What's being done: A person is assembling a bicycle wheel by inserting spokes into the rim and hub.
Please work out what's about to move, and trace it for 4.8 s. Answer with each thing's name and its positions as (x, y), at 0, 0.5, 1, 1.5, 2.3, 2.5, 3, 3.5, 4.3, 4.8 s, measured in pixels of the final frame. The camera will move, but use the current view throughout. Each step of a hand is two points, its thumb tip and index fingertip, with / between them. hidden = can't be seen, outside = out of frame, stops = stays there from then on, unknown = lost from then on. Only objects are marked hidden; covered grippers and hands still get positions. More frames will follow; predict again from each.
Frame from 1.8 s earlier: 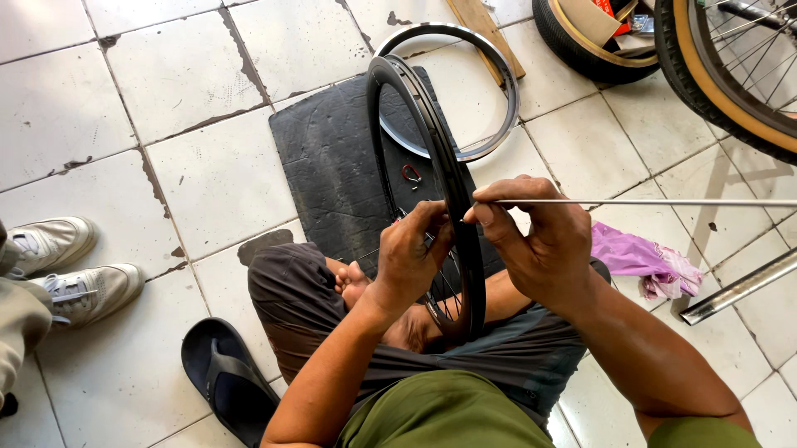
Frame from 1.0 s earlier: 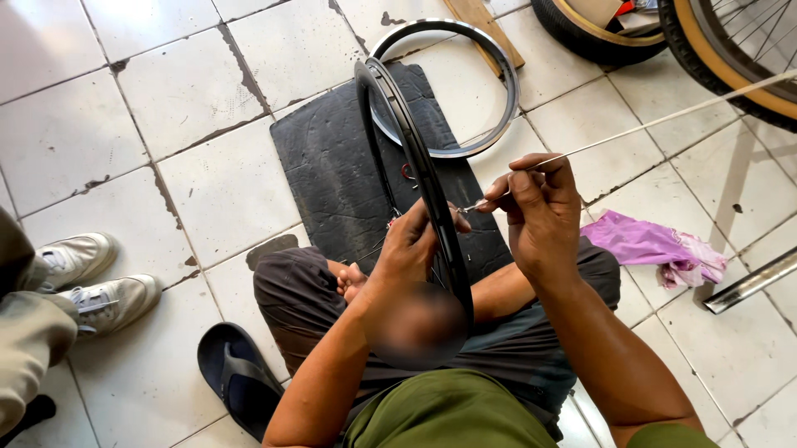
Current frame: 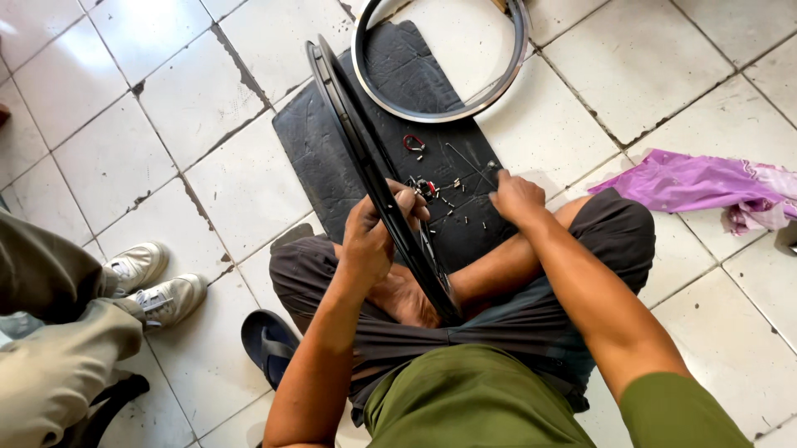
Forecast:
black bicycle wheel with red hub: (384, 184) (385, 188) (387, 189) (367, 187) (371, 184) (375, 186) (363, 191) (367, 193) (361, 178) (328, 186)
left hand: (411, 193)/(425, 204) (399, 193)/(414, 195) (384, 210)/(399, 190) (300, 109)/(308, 113) (355, 157)/(352, 147) (319, 133)/(313, 144) (378, 186)/(379, 174) (375, 190)/(387, 187) (369, 155)/(379, 142) (304, 178)/(356, 162)
right hand: (495, 195)/(503, 181) (434, 187)/(430, 182) (442, 223)/(440, 224) (423, 283)/(412, 273) (433, 218)/(422, 213) (441, 216)/(424, 212) (430, 249)/(416, 240) (433, 250)/(416, 242) (435, 267)/(425, 239) (442, 271)/(419, 250)

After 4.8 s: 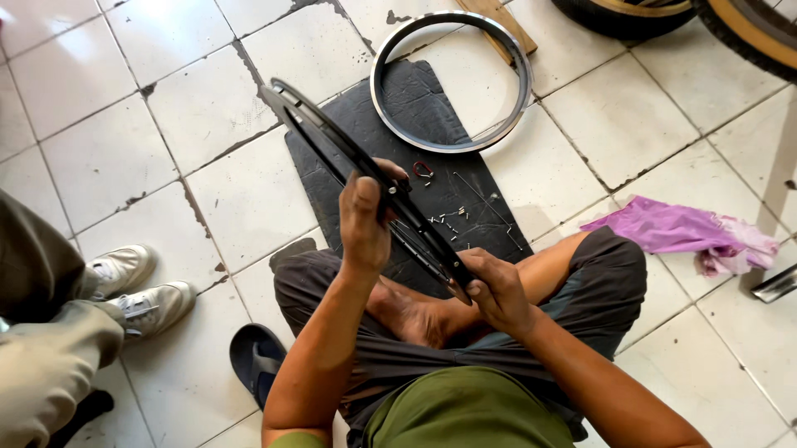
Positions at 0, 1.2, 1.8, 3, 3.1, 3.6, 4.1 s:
black bicycle wheel with red hub: (374, 193) (380, 209) (383, 209) (386, 202) stops
left hand: (361, 181)/(400, 173) (440, 197)/(441, 215) (438, 192)/(435, 216) (433, 197)/(429, 221) stops
right hand: (474, 282)/(447, 262) (445, 230)/(446, 224) (454, 229)/(464, 224) (440, 242)/(461, 223) (441, 225)/(482, 228) (443, 223)/(481, 226) (444, 219)/(487, 226)

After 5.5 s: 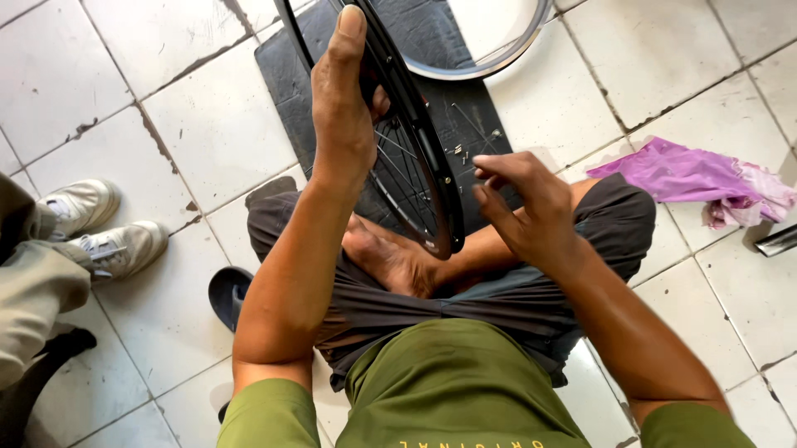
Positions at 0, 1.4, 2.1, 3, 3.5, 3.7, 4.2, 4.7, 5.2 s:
black bicycle wheel with red hub: (374, 100) (364, 131) (358, 133) (360, 133) (361, 132) (357, 134) (361, 130) (371, 134) (385, 138)
left hand: (352, 23)/(367, 82) (451, 160)/(431, 194) (445, 165)/(418, 196) (448, 164)/(416, 194) (446, 166)/(415, 195) (448, 165)/(412, 195) (447, 166)/(414, 195) (418, 176)/(390, 203) (404, 179)/(402, 203)
right hand: (479, 186)/(481, 163) (463, 207)/(474, 197) (450, 219)/(467, 207) (446, 215)/(479, 199) (453, 203)/(490, 218) (450, 210)/(456, 210) (465, 201)/(462, 208) (460, 203)/(464, 229) (459, 205)/(466, 224)

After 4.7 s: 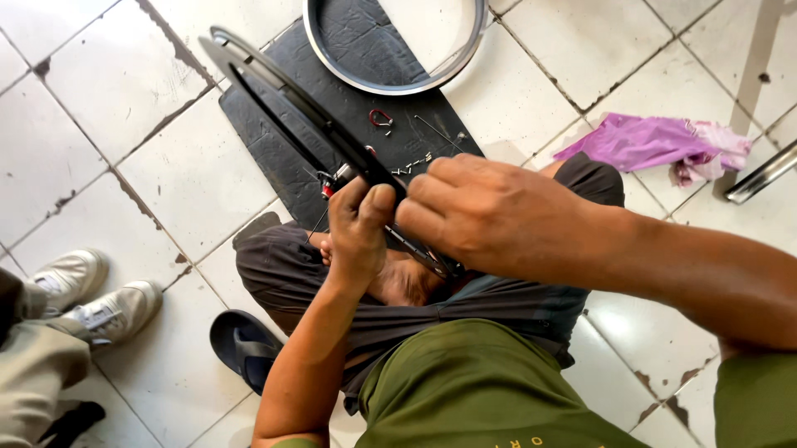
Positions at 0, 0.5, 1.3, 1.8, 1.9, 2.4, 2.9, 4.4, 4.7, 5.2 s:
black bicycle wheel with red hub: (334, 154) (347, 155) (331, 170) (342, 167) (339, 167) (344, 162) (361, 149) (328, 166) (330, 156) (334, 157)
left hand: (386, 185)/(366, 216) (373, 191)/(378, 214) (346, 204)/(387, 206) (314, 148)/(370, 167) (310, 150)/(369, 173) (344, 177)/(357, 180) (395, 209)/(390, 204) (356, 174)/(383, 179) (380, 169)/(390, 185) (391, 201)/(407, 191)
right hand: (426, 202)/(435, 225) (426, 204)/(436, 220) (425, 196)/(426, 184) (393, 194)/(376, 191) (394, 202)/(372, 200) (395, 202)/(384, 200) (403, 192)/(390, 197) (423, 270)/(413, 234) (424, 273)/(414, 215) (428, 266)/(419, 230)

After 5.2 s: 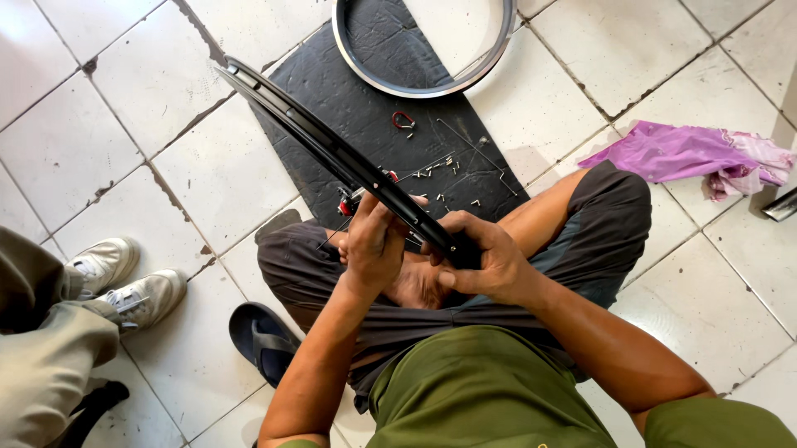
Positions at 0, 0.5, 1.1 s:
left hand: (403, 212)/(419, 203) (410, 209)/(426, 203) (418, 214)/(436, 194)

